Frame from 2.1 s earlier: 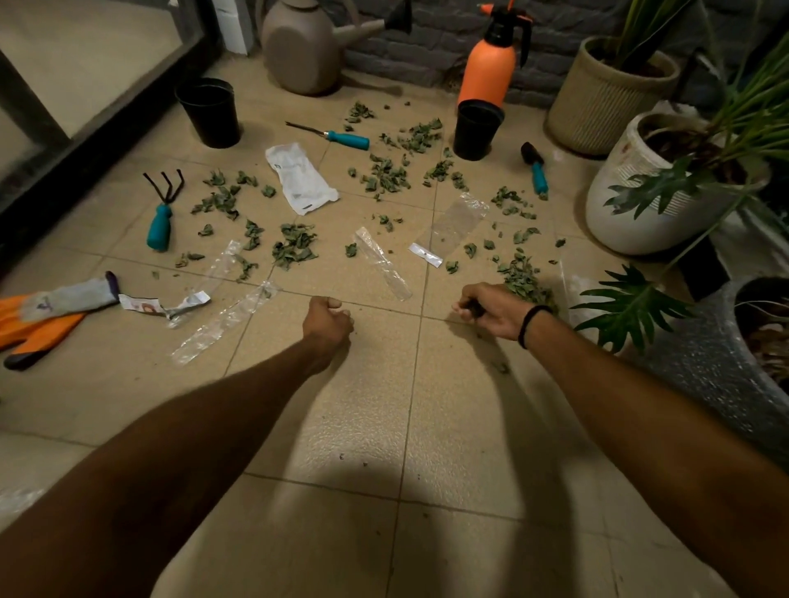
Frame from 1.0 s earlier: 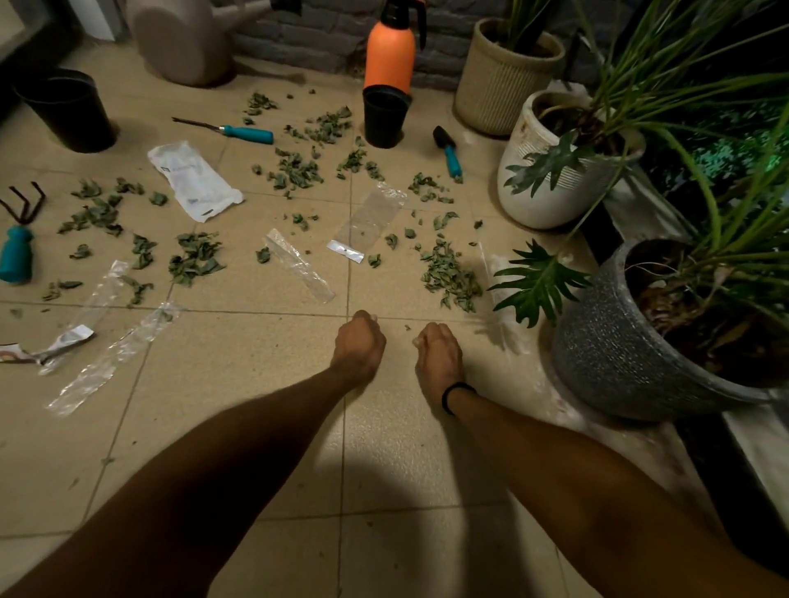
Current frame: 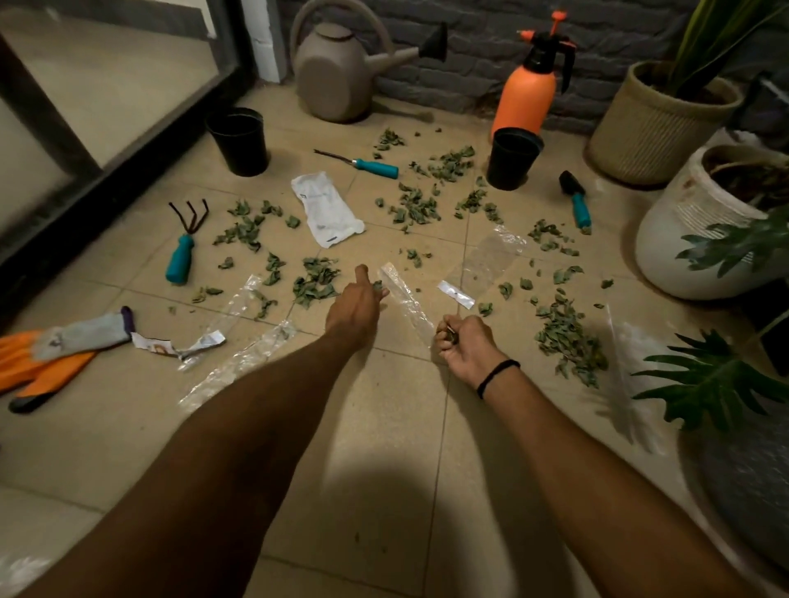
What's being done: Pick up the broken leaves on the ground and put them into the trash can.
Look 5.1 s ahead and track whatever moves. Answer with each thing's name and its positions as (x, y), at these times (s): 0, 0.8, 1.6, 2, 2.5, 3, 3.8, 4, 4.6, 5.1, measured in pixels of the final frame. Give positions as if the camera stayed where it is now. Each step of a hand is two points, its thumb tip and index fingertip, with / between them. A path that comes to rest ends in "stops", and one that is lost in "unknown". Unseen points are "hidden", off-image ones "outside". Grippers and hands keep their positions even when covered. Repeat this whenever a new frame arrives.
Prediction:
handful of dried green leaves: (449, 335) (488, 312) outside hidden hidden hidden hidden hidden hidden hidden
small bunch of dried leaf bits: (377, 287) (332, 289) hidden hidden hidden hidden hidden hidden hidden hidden
left hand: (385, 287)/(367, 277) (354, 284)/(347, 289) outside unknown
right hand: (453, 329)/(448, 322) (482, 303)/(481, 297) outside unknown

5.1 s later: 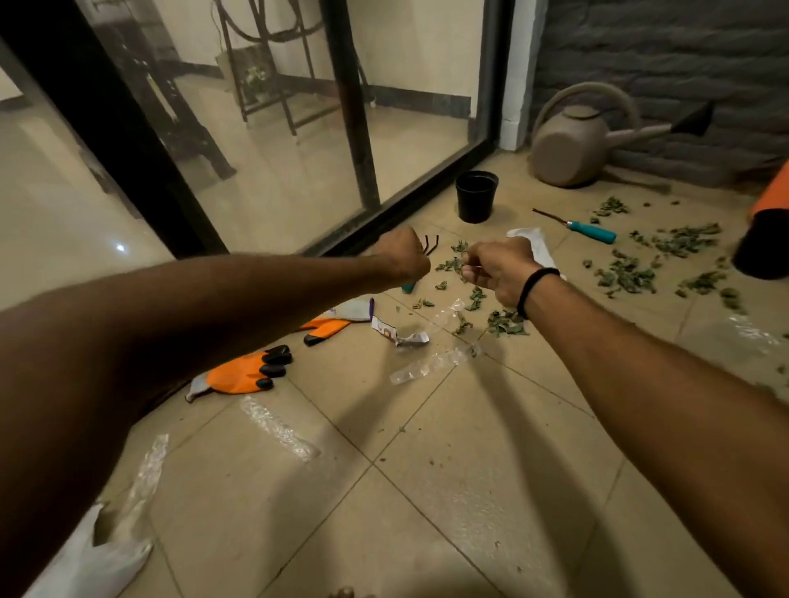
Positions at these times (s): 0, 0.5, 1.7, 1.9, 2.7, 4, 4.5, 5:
small bunch of dried leaf bits: (423, 303) (423, 303) (428, 293) (444, 278) (470, 311) hidden hidden hidden
left hand: (423, 255)/(420, 250) (401, 298)/(399, 283) (437, 296)/(435, 295) (450, 277)/(445, 278) (480, 315)/(478, 320) (412, 267)/(421, 274) (425, 300)/(422, 297) (422, 281)/(426, 286)
right hand: (469, 252)/(468, 249) (468, 322)/(474, 322) (510, 318)/(503, 321) (518, 323)/(511, 327) (522, 330)/(519, 329) (486, 320)/(497, 312) (502, 314)/(501, 312) (486, 312)/(486, 314)

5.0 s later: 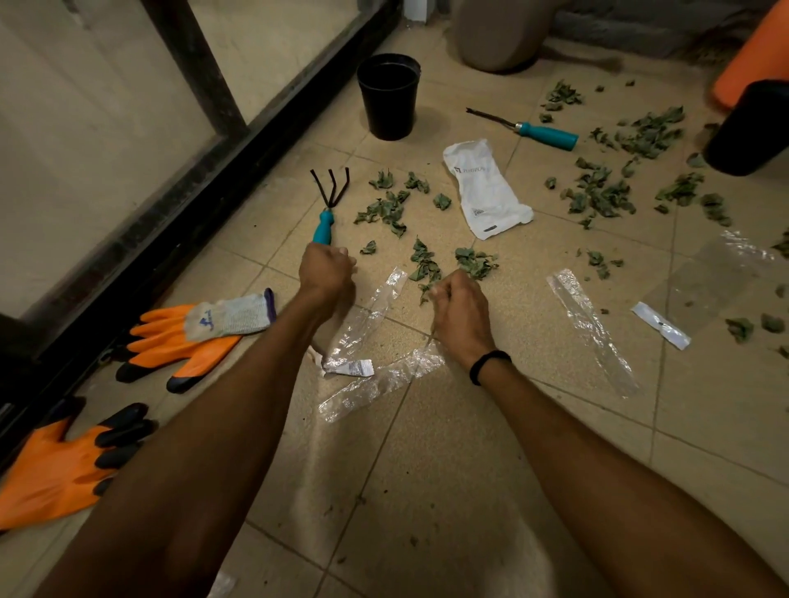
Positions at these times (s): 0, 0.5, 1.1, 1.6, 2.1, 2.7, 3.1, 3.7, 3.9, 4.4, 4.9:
clump of dried green leaves: (466, 268) (466, 265) (458, 270) (463, 270) (474, 270) (478, 264) (472, 257) (485, 262) (514, 282) (518, 302) (499, 308)
small bunch of dried leaf bits: hidden hidden hidden hidden (423, 258) (421, 252) (423, 254) (426, 258) (427, 259) (459, 288) hidden
left hand: (340, 249)/(348, 255) (375, 245)/(372, 231) (379, 244)/(369, 250) (368, 256)/(351, 243) (424, 255)/(435, 261) (438, 261)/(441, 272) (438, 261)/(428, 245) (427, 276)/(429, 259) (429, 258)/(422, 257) (464, 270)/(458, 283) (448, 295)/(446, 281)
right hand: (444, 285)/(443, 288) (445, 279)/(446, 279) (430, 282)/(433, 280) (460, 288)/(461, 284) (489, 288)/(477, 296) (500, 268)/(490, 273) (470, 263)/(489, 257) (481, 267)/(486, 270) (516, 261)/(514, 268) (520, 300)/(518, 307) (503, 313)/(499, 314)

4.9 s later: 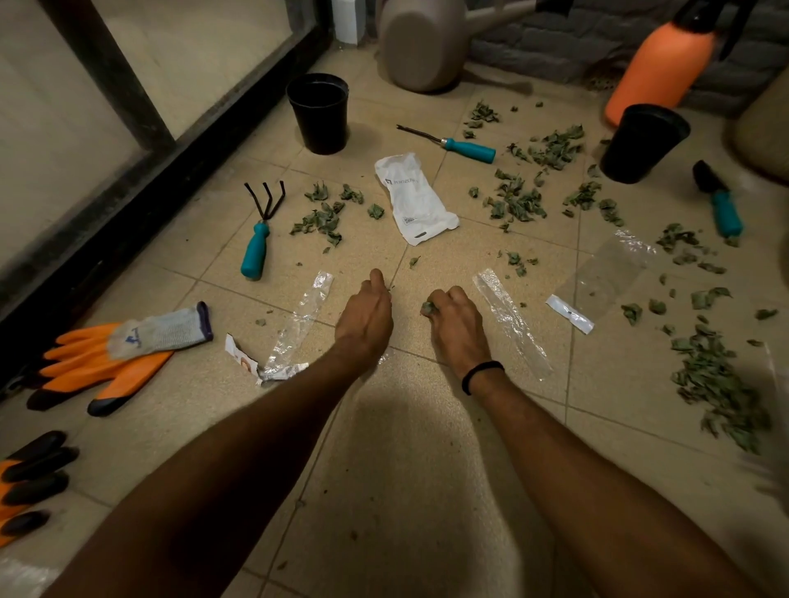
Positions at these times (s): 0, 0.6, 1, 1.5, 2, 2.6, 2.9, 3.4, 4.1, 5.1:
clump of dried green leaves: (432, 308) (425, 255) (410, 266) (436, 268) (371, 275) outside hidden hidden hidden hidden
small bunch of dried leaf bits: hidden hidden hidden (362, 280) (297, 260) hidden hidden hidden hidden hidden
left hand: (382, 298)/(380, 285) (372, 298)/(376, 293) (373, 302)/(370, 288) (359, 278)/(360, 278) (291, 261)/(295, 251) unknown
right hand: (434, 312)/(430, 313) (428, 260)/(428, 256) (406, 265)/(411, 264) (428, 257)/(422, 270) (362, 250)/(355, 260) unknown

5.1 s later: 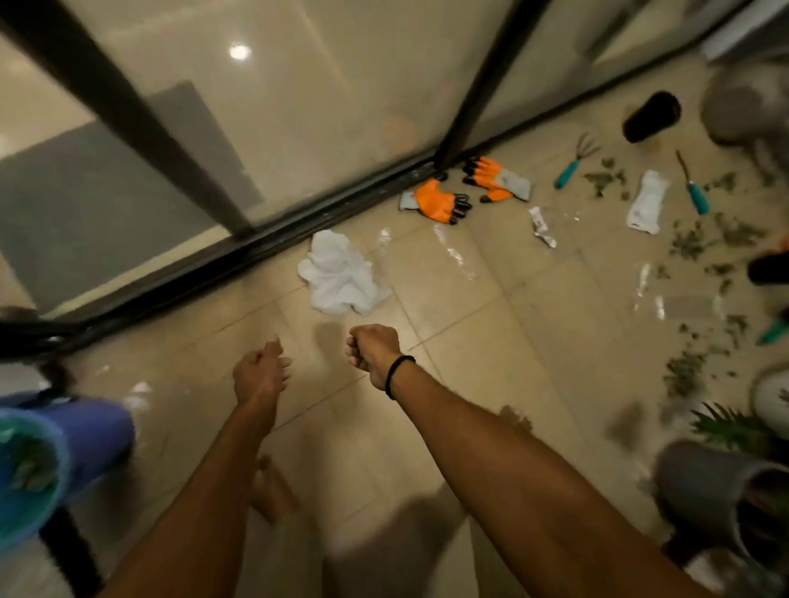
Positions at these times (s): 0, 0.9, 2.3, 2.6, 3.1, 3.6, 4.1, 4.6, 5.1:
cluster of dried green leaves: (604, 180) (604, 180) (649, 165) (649, 162) (659, 149) (659, 149) (658, 146) (659, 151) (641, 168)
small handful of dried leaves: hidden hidden (610, 173) (612, 167) (606, 172) (606, 174) (595, 188) (587, 183) (585, 191)
left hand: (282, 336)/(291, 351) (667, 221)/(658, 226) (620, 165)/(616, 164) (614, 167)/(614, 166) (612, 168)/(604, 170) (608, 175)/(604, 177) (591, 183)/(594, 188) (589, 182)/(590, 185) (585, 180)/(584, 192)
right hand: (364, 338)/(357, 339) (691, 258)/(695, 258) (628, 180)/(631, 170) (626, 191)/(626, 187) (615, 180)/(613, 178) (622, 188)/(620, 188) (616, 180)/(618, 165) (613, 183)/(616, 180) (593, 196)/(596, 192)

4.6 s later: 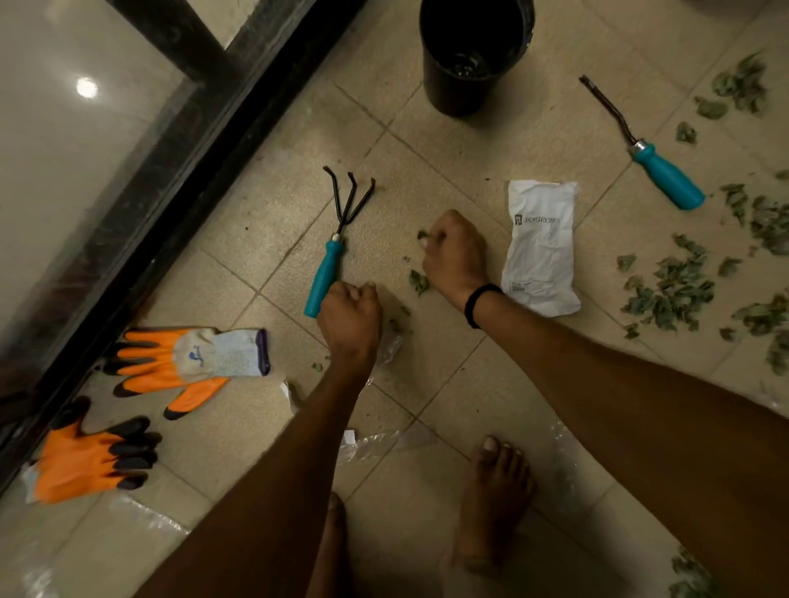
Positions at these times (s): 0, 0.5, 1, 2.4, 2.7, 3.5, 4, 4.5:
cluster of dried green leaves: (427, 238) (401, 296) (386, 339) (402, 383) (412, 364) (390, 345) (397, 312) (230, 580)
small handful of dried leaves: (357, 293) (355, 320) hidden hidden hidden (346, 369) hidden hidden
clear plastic wrapper strip: (388, 351) (388, 351) (388, 351) (385, 375) (392, 407) stops
left hand: (365, 284)/(364, 298) (338, 303)/(360, 315) (299, 339)/(314, 353) (350, 405)/(356, 396) (352, 417)/(362, 400) (341, 372)/(337, 355) (349, 356)/(352, 351) (196, 468)/(227, 473)
right hand: (433, 246)/(434, 241) (399, 292)/(404, 281) (401, 318)/(401, 306) (421, 343)/(429, 344) (435, 331)/(440, 329) (415, 312)/(414, 317) (423, 281)/(421, 277) (330, 433)/(330, 438)

